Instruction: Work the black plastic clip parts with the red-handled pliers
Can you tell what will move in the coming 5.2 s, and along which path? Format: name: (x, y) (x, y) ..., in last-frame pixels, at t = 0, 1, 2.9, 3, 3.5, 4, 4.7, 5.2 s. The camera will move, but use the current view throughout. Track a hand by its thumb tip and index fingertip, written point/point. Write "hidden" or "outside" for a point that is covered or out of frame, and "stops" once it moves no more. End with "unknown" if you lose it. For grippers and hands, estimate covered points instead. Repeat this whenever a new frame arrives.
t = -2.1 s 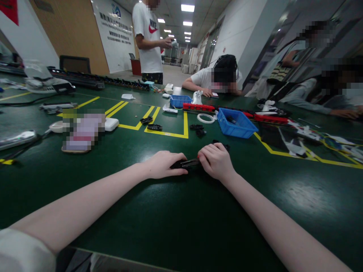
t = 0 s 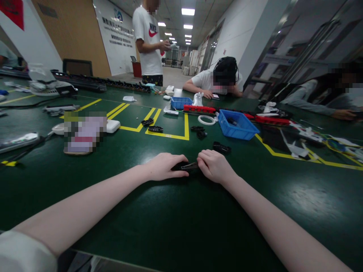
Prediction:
red-handled pliers: (195, 165) (196, 163) (201, 158) (201, 159) (200, 158) (200, 160) stops
right hand: (197, 158)/(200, 165) (199, 156)/(201, 164) (204, 151)/(204, 159) (204, 151)/(204, 159) (203, 152)/(204, 159) (202, 153)/(204, 159) stops

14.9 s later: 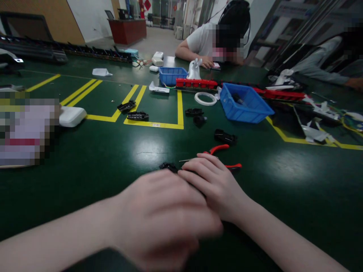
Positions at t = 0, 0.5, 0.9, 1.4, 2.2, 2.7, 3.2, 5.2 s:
red-handled pliers: (209, 154) (209, 154) (209, 154) (209, 154) (209, 154) (209, 154) (209, 154) (214, 164)
black plastic clip part: (168, 167) (177, 173) (177, 178) (173, 176) (175, 174) (173, 174) (174, 174) (170, 173)
left hand: (185, 237)/(199, 214) (169, 175)/(173, 172) (169, 180)/(172, 176) (171, 182)/(177, 166) (166, 180)/(170, 177) (167, 183)/(169, 177) (167, 184)/(168, 178) unknown
right hand: (180, 190)/(178, 178) (186, 175)/(183, 175) (192, 176)/(188, 182) (184, 173)/(176, 170) (177, 173)/(172, 174) (174, 177)/(172, 179) (180, 178)/(176, 172) (219, 174)/(220, 147)

